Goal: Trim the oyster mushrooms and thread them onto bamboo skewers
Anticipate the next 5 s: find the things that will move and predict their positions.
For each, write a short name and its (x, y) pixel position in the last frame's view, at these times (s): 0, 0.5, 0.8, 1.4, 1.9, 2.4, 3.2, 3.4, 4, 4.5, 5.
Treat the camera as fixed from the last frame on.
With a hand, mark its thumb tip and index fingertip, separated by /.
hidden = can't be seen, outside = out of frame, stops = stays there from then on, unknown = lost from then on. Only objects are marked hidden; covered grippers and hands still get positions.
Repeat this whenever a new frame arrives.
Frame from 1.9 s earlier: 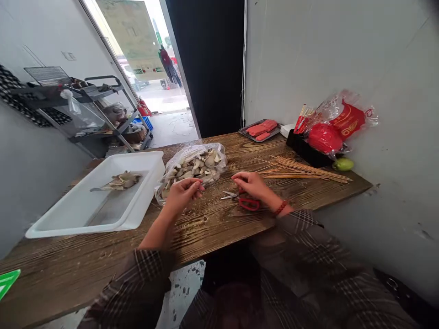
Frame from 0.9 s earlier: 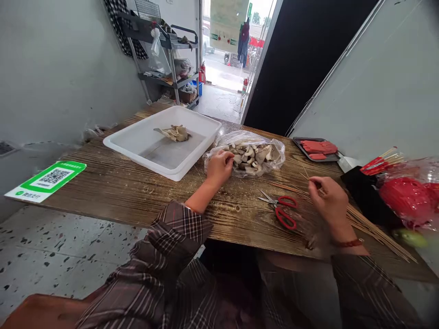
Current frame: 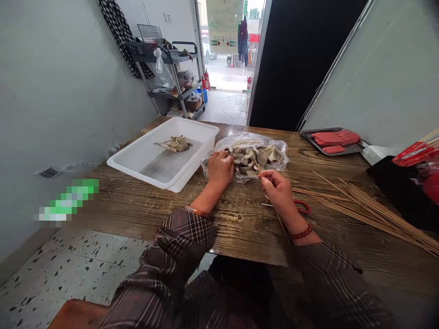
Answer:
bamboo skewer: (274, 205) (269, 197) (263, 193) (264, 193) (266, 194) (264, 194) (268, 197) (270, 194) (271, 194) stops
fan-shaped oyster mushroom: hidden (229, 154) (231, 157) (233, 165) (235, 170) (236, 171) (245, 174) (249, 174) (250, 173) stops
pale oyster mushroom: hidden hidden hidden hidden hidden hidden hidden (233, 181) (233, 184) (233, 187) (235, 162)
left hand: (232, 163)/(235, 162) (236, 157)/(231, 161) (241, 160)/(235, 158) (243, 162)/(236, 161) (245, 164)/(238, 163) (248, 168)/(241, 166) (249, 173)/(247, 172) (238, 165)/(239, 165) (231, 177)/(237, 179) (230, 180)/(235, 182) (237, 164)/(232, 166)
right hand: (261, 179)/(258, 179) (258, 183)/(251, 181) (253, 186)/(246, 182) (254, 184)/(247, 179) (255, 183)/(248, 179) (254, 183)/(248, 183) (254, 181)/(250, 181) (259, 178)/(255, 178) (261, 177)/(256, 177) stops

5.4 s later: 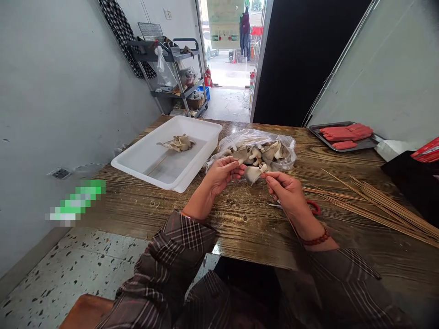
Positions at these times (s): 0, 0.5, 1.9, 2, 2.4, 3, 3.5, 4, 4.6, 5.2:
bamboo skewer: (277, 196) (276, 196) (267, 199) (269, 199) (271, 198) (270, 202) (273, 202) (273, 202) (270, 199) (269, 198)
fan-shaped oyster mushroom: (254, 173) (253, 173) (244, 184) (246, 182) (248, 181) (247, 182) (248, 182) (250, 181) (244, 176) (244, 178)
pale oyster mushroom: (239, 157) (235, 157) (246, 161) (248, 161) (252, 165) (249, 164) (254, 166) (261, 168) (253, 163) (253, 166)
left hand: (243, 163)/(239, 164) (239, 158)/(235, 160) (243, 159)/(239, 162) (244, 161)/(241, 164) (249, 164)/(245, 168) (247, 162)/(242, 167) (248, 165)/(246, 168) (256, 172)/(254, 174) (250, 163)/(250, 164) (251, 164)/(250, 170)
right hand: (265, 178)/(260, 178) (266, 177)/(260, 179) (254, 185)/(249, 187) (256, 183)/(251, 185) (257, 182)/(253, 183) (257, 183)/(253, 184) (258, 182)/(253, 186) (260, 180)/(257, 184) (257, 183)/(252, 182) (258, 184)/(252, 182)

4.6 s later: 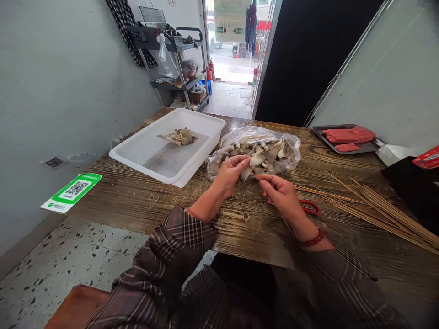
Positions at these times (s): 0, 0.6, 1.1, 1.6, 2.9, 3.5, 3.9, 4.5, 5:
bamboo skewer: (272, 197) (271, 197) (282, 196) (294, 190) (273, 196) (272, 198) (273, 199) stops
fan-shaped oyster mushroom: (246, 174) (247, 175) (260, 172) (275, 163) (252, 180) stops
pale oyster mushroom: (257, 161) (256, 163) (274, 165) (291, 156) (264, 170) stops
small oyster mushroom: hidden hidden hidden hidden (237, 152) (243, 158) (241, 159) (242, 161) (251, 167)
left hand: (254, 160)/(253, 162) (255, 161)/(253, 167) (247, 155)/(248, 157) (253, 157)/(255, 154) (244, 154)/(240, 153) (247, 155)/(245, 158) (246, 155)/(243, 158) (249, 158)/(243, 160) (257, 166)/(247, 169)
right hand: (259, 181)/(254, 179) (261, 182)/(254, 180) (273, 172)/(269, 174) (290, 163)/(284, 166) (262, 180)/(257, 183) stops

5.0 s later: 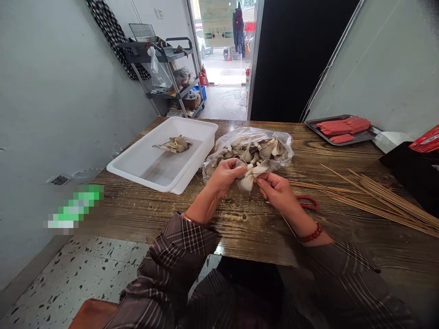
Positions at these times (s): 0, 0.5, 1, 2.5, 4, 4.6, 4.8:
bamboo skewer: (271, 199) (269, 201) (271, 199) (283, 195) (273, 198) stops
fan-shaped oyster mushroom: (246, 184) (243, 185) (247, 186) (260, 172) (248, 185) stops
pale oyster mushroom: (259, 170) (257, 171) (259, 172) (273, 161) (261, 170) stops
small oyster mushroom: (244, 169) (242, 172) (247, 172) (258, 158) (243, 173) stops
left hand: (250, 167)/(241, 171) (253, 166)/(248, 169) (257, 169)/(249, 172) (236, 155)/(229, 156) (238, 161)/(236, 160) stops
right hand: (256, 179)/(254, 185) (254, 180)/(253, 186) (255, 180)/(255, 186) (271, 168)/(268, 172) (257, 181)/(256, 187) stops

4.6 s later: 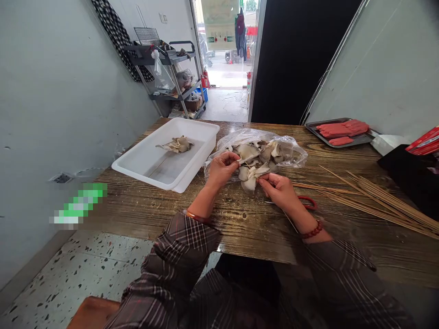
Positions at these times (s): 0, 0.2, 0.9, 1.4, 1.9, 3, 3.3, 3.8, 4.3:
bamboo skewer: (273, 197) (273, 198) (272, 197) (272, 197) (270, 194) (270, 194) (274, 191) (286, 188) (285, 188)
fan-shaped oyster mushroom: (249, 185) (249, 185) (249, 184) (248, 182) (247, 181) (249, 183) (252, 181) (269, 168) (265, 171)
pale oyster mushroom: (261, 170) (261, 170) (261, 170) (261, 170) (258, 164) (263, 171) (267, 167) (281, 159) (279, 161)
small oyster mushroom: (244, 173) (244, 173) (245, 174) (244, 172) (238, 166) (245, 174) (249, 170) (266, 157) (262, 159)
large gray oyster mushroom: (248, 153) (247, 152) (253, 157) (253, 157) (248, 150) (255, 158) (259, 155) (277, 147) (275, 148)
left hand: (240, 163)/(239, 160) (241, 162)/(238, 160) (245, 168)/(245, 167) (252, 162)/(249, 164) (241, 153)/(241, 156) (251, 165)/(247, 166) (249, 159)/(250, 160) (253, 181)/(251, 178) (256, 183)/(257, 179)
right hand: (258, 180)/(258, 186) (258, 181)/(256, 186) (258, 180)/(258, 186) (257, 179)/(256, 183) (258, 180)/(252, 177) (259, 180)/(255, 181) (264, 176)/(260, 179) (277, 166)/(273, 168) (274, 168)/(270, 169)

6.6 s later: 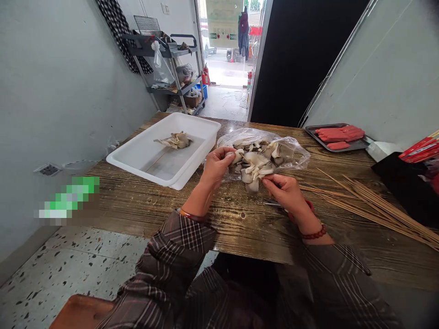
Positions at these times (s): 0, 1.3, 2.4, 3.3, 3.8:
fan-shaped oyster mushroom: (252, 185) (251, 186) (248, 187) (247, 189) (246, 190)
small oyster mushroom: (247, 176) (246, 177) (243, 179) (241, 181) (239, 182)
small gray oyster mushroom: (236, 156) (241, 167) (240, 167) (237, 171) (235, 173)
left hand: (238, 155)/(236, 153) (245, 160)/(243, 163) (246, 162)/(246, 159) (246, 163)/(245, 160) (244, 166)/(243, 162)
right hand: (263, 181)/(259, 185) (261, 182)/(258, 185) (258, 183)/(258, 191) (258, 185)/(257, 193) (257, 185)/(256, 194)

